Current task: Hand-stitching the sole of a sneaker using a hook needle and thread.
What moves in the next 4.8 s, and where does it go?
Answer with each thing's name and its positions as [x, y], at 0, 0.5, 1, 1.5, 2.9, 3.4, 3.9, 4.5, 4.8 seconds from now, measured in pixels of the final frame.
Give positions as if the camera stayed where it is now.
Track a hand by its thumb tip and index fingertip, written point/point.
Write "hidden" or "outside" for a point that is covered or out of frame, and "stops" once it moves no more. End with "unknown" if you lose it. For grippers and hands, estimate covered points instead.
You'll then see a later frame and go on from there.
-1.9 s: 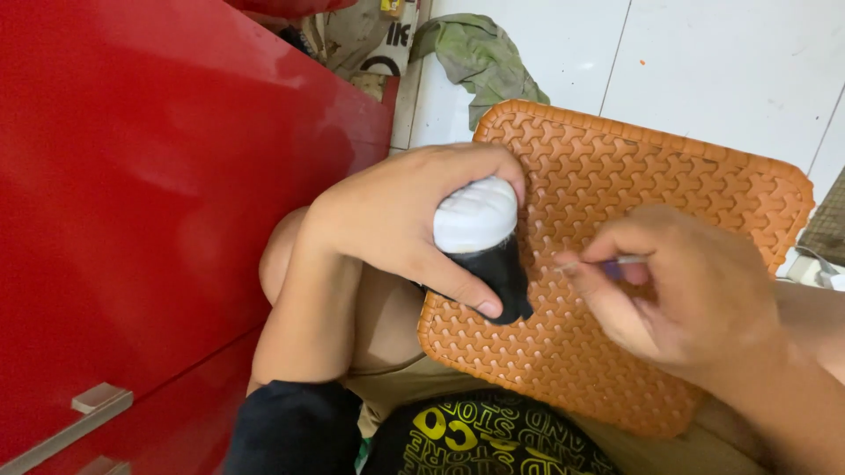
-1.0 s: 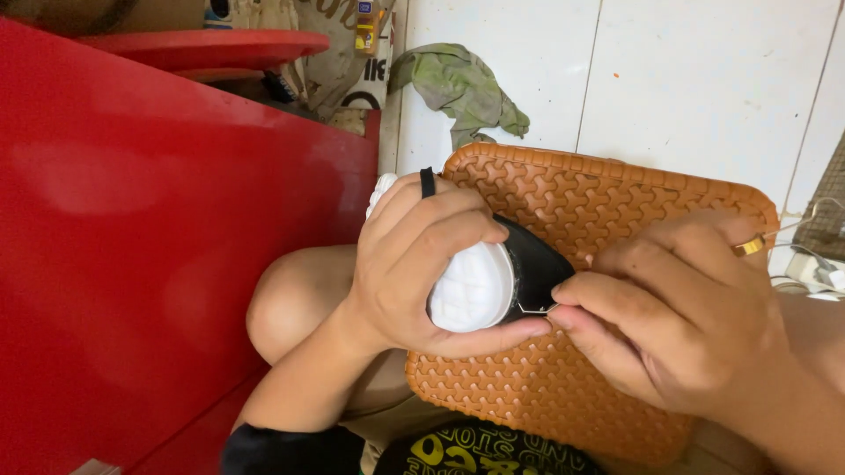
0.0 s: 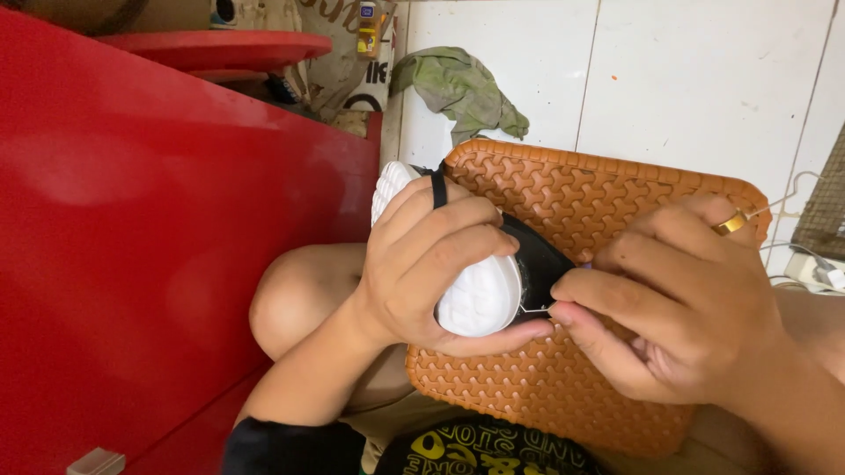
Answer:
right hand: [555, 300]/[567, 289] [553, 299]/[566, 293] [561, 281]/[576, 282] [560, 285]/[569, 284] [561, 290]/[570, 283] [565, 274]/[574, 273] [564, 275]/[572, 277] [576, 273]/[558, 274] [577, 271]/[557, 272]

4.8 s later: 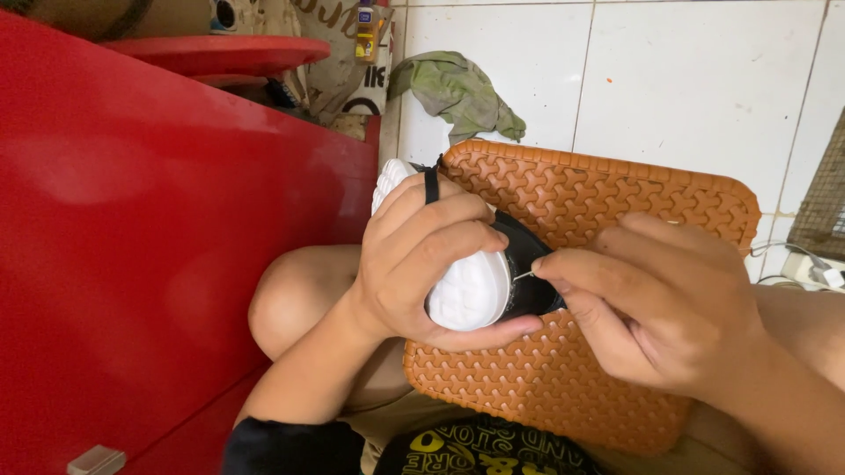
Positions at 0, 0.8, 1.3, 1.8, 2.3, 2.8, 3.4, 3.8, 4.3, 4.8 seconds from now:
thin metal hook needle: [642, 261] [644, 265] [641, 270] [645, 265] [646, 270] [640, 294] [638, 269] [636, 275] [640, 264] [639, 264]
right hand: [568, 267]/[548, 268] [564, 272]/[548, 277] [563, 278]/[545, 282] [568, 274]/[550, 277] [567, 276]/[546, 281] [557, 320]/[540, 323] [561, 277]/[543, 271] [556, 289]/[539, 280] [554, 273]/[546, 267] [558, 269]/[544, 267]

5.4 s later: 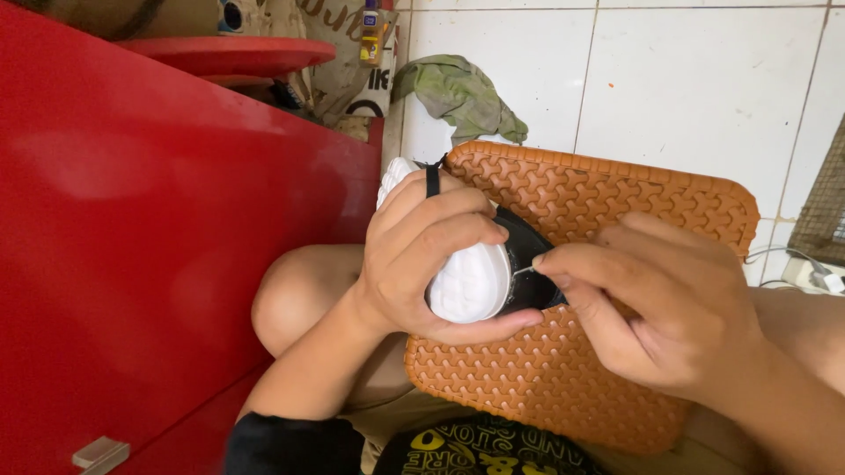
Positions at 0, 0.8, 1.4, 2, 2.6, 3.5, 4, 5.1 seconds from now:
right hand: [561, 263]/[547, 265] [563, 256]/[546, 260] [555, 267]/[538, 266] [559, 287]/[540, 287] [561, 276]/[541, 273] [568, 255]/[544, 260] [572, 252]/[545, 254] [563, 271]/[541, 270]

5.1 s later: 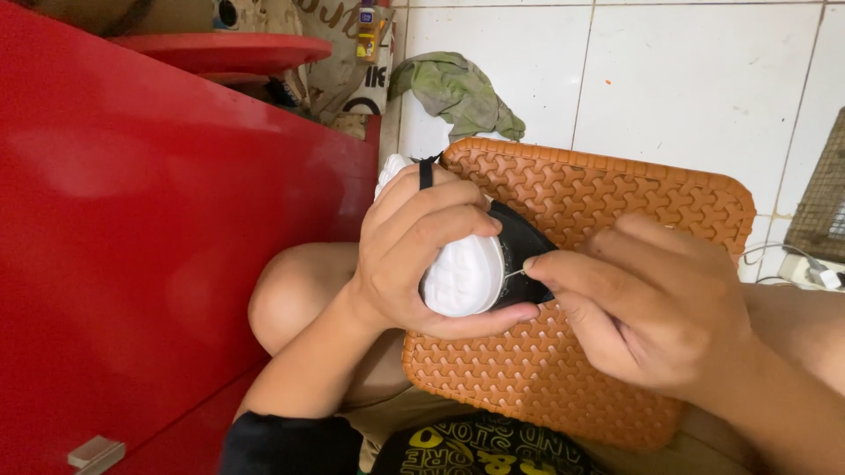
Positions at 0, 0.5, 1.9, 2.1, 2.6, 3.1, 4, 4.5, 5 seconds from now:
black sneaker with white sole and stripes: [479, 256] [478, 255] [477, 255] [477, 253] [474, 251] [476, 252] [470, 245] [461, 267] [465, 296]
thin metal hook needle: [634, 261] [633, 258] [637, 252] [634, 259] [628, 267] [634, 259] [606, 295] [622, 320] [642, 335]
left hand: [543, 314]/[490, 224] [543, 310]/[490, 225] [542, 310]/[489, 223] [540, 308]/[487, 222] [537, 308]/[484, 221] [540, 310]/[485, 222] [523, 295]/[476, 208] [531, 317]/[468, 233] [529, 355]/[475, 269]
right hand: [560, 266]/[538, 266] [564, 253]/[540, 258] [560, 247]/[543, 250] [569, 255]/[539, 260] [551, 277]/[523, 271] [569, 253]/[539, 258] [510, 308]/[503, 251] [509, 329]/[507, 270] [533, 336]/[567, 231]

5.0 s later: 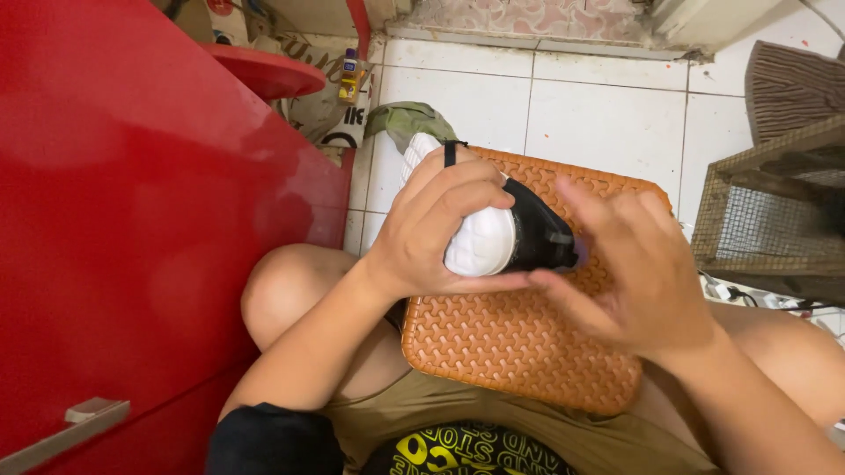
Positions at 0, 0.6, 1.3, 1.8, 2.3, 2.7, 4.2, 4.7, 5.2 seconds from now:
black sneaker with white sole and stripes: [491, 228] [498, 233] [503, 217] [509, 192] [506, 184] [504, 185] [502, 190] [505, 189] [524, 119]
thin metal hook needle: [621, 257] [645, 234] [603, 221] [624, 205] [622, 202] [617, 204] [614, 207] [627, 209] [627, 202]
left hand: [540, 280]/[506, 197] [548, 280]/[531, 214] [541, 290]/[520, 202] [514, 279]/[499, 243] [323, 246]/[303, 215] [300, 210]/[289, 194] unknown
right hand: [536, 278]/[561, 185] [581, 221]/[604, 243] [532, 245]/[541, 191] [539, 233]/[572, 181] [537, 222]/[563, 170] [538, 223]/[562, 170] [534, 226]/[556, 176] [557, 229]/[578, 182] [573, 204]/[568, 176]

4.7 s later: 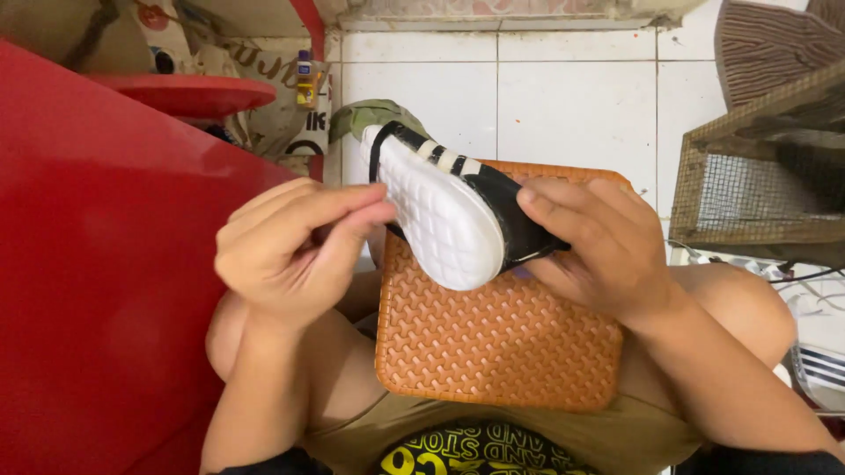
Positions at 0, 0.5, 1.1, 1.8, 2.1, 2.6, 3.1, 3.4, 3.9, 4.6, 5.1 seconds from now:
black sneaker with white sole and stripes: [456, 211] [470, 134] [449, 137] [469, 152] [465, 149] stops
thin metal hook needle: [581, 224] [581, 215] [574, 166] [571, 192] [567, 188] [568, 191] [563, 198] stops
left hand: [386, 204]/[373, 194] [383, 147]/[422, 154] [426, 161]/[432, 127] [445, 184]/[437, 141] stops
right hand: [513, 247]/[529, 200] [528, 219]/[519, 192] [490, 204]/[490, 188] [515, 220]/[492, 225] [496, 224]/[486, 219] [508, 230]/[492, 224] [509, 227]/[486, 231] [509, 227]/[487, 228] [512, 218]/[488, 217] stops

